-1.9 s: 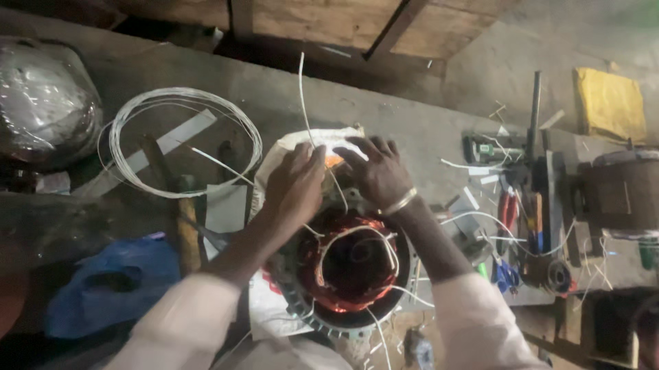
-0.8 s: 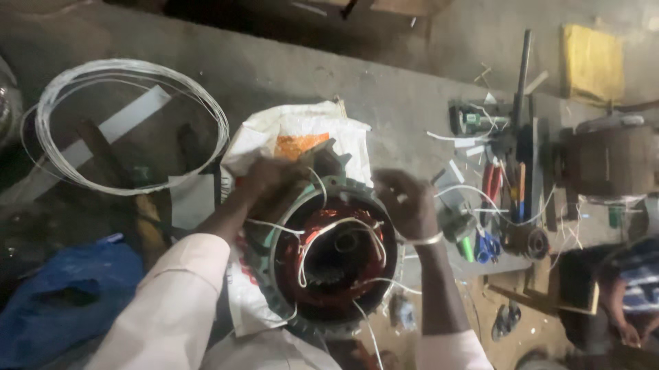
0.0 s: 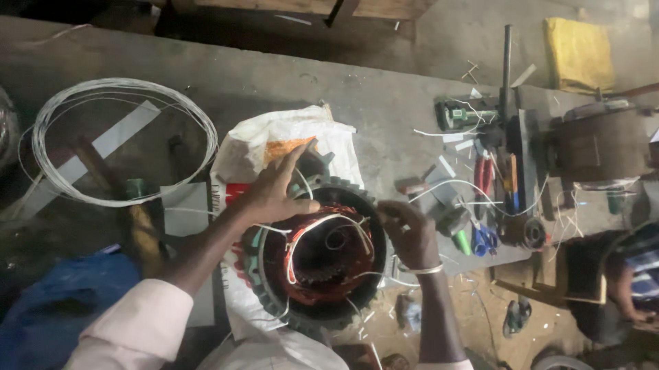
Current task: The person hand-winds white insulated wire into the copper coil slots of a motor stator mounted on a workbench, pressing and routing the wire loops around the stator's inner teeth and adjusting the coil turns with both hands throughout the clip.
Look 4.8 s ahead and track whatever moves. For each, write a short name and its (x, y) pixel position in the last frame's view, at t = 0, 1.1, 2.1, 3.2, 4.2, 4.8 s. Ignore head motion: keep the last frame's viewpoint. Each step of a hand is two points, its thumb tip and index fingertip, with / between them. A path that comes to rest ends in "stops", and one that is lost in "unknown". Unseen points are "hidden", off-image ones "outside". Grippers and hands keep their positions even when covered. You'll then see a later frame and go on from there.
white sleeved stator lead wire: (369, 337) (369, 337) (369, 337) (384, 349) (396, 291) (343, 258)
left hand: (316, 207)/(306, 140) (311, 230)/(307, 176) (309, 216)/(310, 168) outside/(389, 363) (393, 313)/(383, 310) (356, 270)/(360, 272)
right hand: (384, 216)/(383, 203) (395, 237)/(393, 228) (382, 274)/(371, 255) outside (452, 265)/(448, 260) (407, 243)/(397, 238)

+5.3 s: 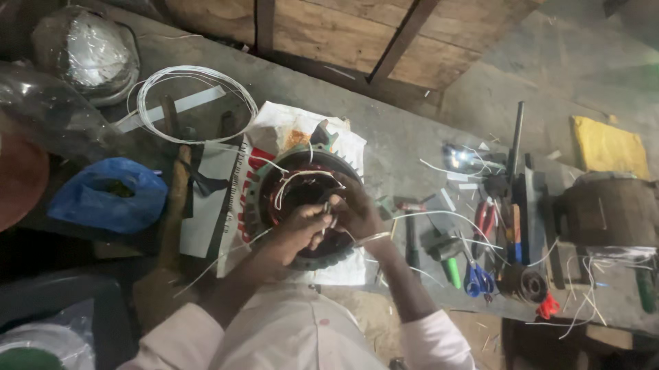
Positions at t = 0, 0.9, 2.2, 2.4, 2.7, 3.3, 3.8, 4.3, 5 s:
white sleeved stator lead wire: (327, 211) hidden hidden hidden hidden (320, 240) (316, 234) stops
left hand: (334, 216)/(342, 217) (320, 232)/(308, 206) (339, 250)/(326, 228) (336, 246)/(327, 228) (336, 250)/(325, 224) (315, 241)/(317, 237) (309, 178)/(315, 140) (299, 184)/(302, 152) (295, 184)/(299, 153)
right hand: (331, 203)/(334, 176) (302, 192)/(304, 151) (299, 232)/(286, 217) (303, 216)/(299, 195) (302, 199)/(302, 197) (301, 207)/(296, 202) (382, 221)/(379, 212) (356, 193)/(349, 181) (362, 254)/(342, 226)

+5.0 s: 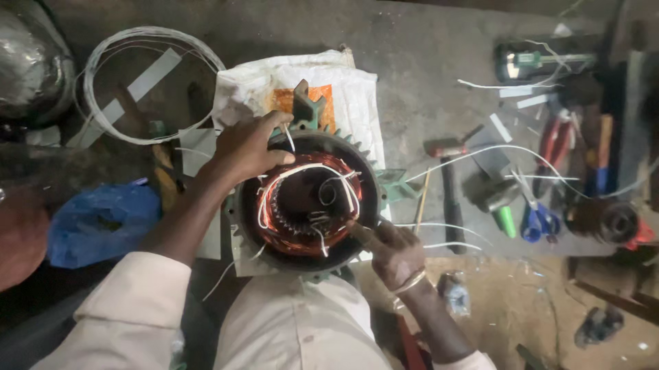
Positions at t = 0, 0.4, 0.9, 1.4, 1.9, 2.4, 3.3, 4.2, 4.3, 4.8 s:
white sleeved stator lead wire: (432, 246) hidden hidden hidden (373, 225) (363, 227) (384, 249) (382, 259) (388, 263) (388, 263)
left hand: (289, 163)/(286, 119) (306, 163)/(298, 118) (312, 158)/(299, 122) (327, 227)/(338, 194) (368, 234)/(363, 209) (363, 234)/(351, 203) (352, 219)/(351, 212) (230, 161)/(254, 138) (238, 183)/(243, 152) (258, 258)/(255, 240)
right hand: (384, 242)/(352, 219) (373, 246)/(361, 227) (359, 240)/(359, 233) (388, 256)/(379, 250) (388, 228)/(393, 229) (392, 245)/(386, 229) (404, 250)/(409, 250) (406, 265)/(403, 271) (424, 272)/(423, 275) (381, 280)/(388, 269)

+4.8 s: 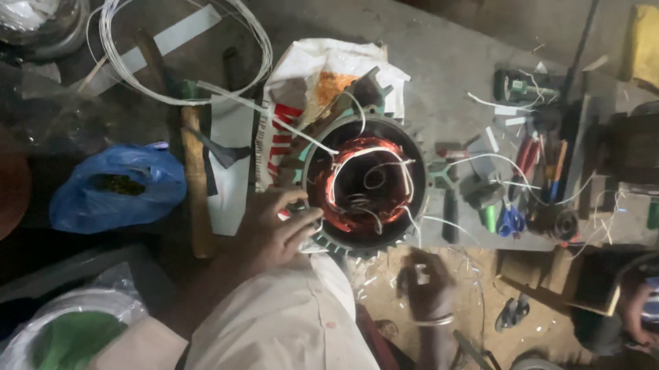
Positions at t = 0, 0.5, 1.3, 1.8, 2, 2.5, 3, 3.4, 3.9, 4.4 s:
left hand: (313, 232)/(318, 213) (316, 233)/(332, 218) (315, 242)/(330, 228) (305, 242)/(317, 227) (303, 250)/(323, 236) (325, 233)/(330, 222) (318, 231)/(333, 219) (327, 236)/(327, 221) (319, 237)/(330, 225) (318, 245)/(328, 229)
right hand: (407, 260)/(413, 250) (322, 272)/(343, 223) (346, 192)/(362, 135) (409, 181)/(405, 166) (402, 185)/(405, 169) (404, 173)/(414, 157) (342, 230)/(336, 213) (375, 169)/(354, 149) (430, 179)/(414, 162) (388, 171)/(406, 164)

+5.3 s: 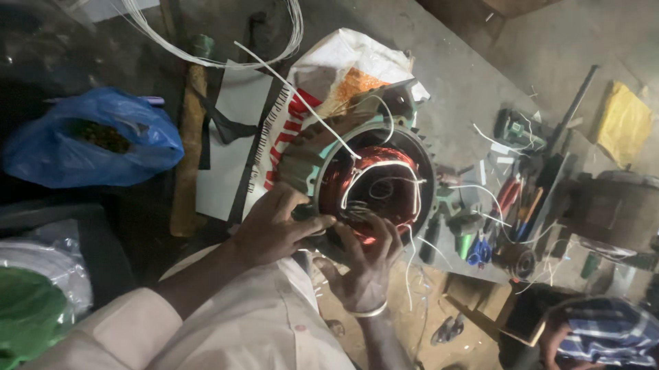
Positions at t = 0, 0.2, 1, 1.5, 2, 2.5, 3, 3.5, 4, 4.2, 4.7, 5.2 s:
left hand: (314, 236)/(331, 220) (314, 238)/(331, 221) (312, 240)/(331, 220) (320, 238)/(321, 220) (317, 242)/(324, 231) (314, 249)/(324, 230) (317, 233)/(329, 225) (313, 235)/(328, 223) (311, 240)/(321, 219) (313, 243)/(319, 224) (302, 254)/(316, 231) (304, 251)/(321, 228)
right hand: (312, 258)/(342, 225) (316, 261)/(344, 224) (313, 261)/(341, 229) (335, 238)/(360, 182) (368, 192)/(391, 153) (373, 191)/(389, 160) (310, 269)/(337, 233) (311, 262)/(337, 225) (334, 215)/(355, 171) (369, 194)/(388, 156) (440, 181)/(433, 171) (389, 187)/(408, 179)

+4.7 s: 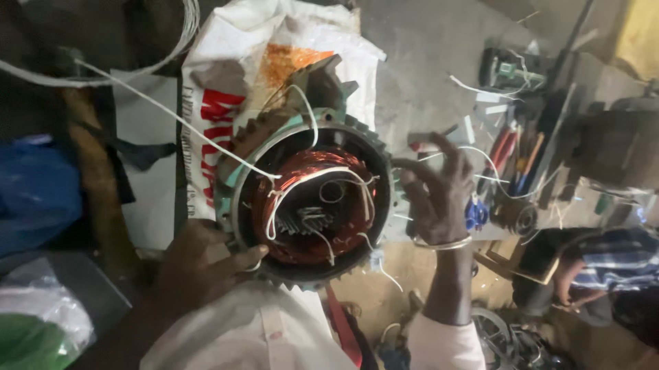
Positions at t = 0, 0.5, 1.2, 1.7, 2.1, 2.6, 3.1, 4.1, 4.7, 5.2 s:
left hand: (254, 276)/(260, 253) (257, 271)/(266, 247) (264, 262)/(268, 243) (283, 219)/(270, 187) (309, 156)/(278, 73) (303, 148)/(282, 84) (313, 146)/(293, 47) (296, 145)/(279, 73) (288, 149)/(276, 61) (291, 142)/(281, 63)
right hand: (396, 172)/(390, 157) (349, 177)/(371, 162) (299, 211)/(315, 181) (343, 175)/(337, 150) (348, 187)/(328, 160) (375, 197)/(363, 176) (384, 195)/(379, 182) (337, 160)/(319, 141) (364, 173)/(355, 165) (378, 177)/(376, 169)

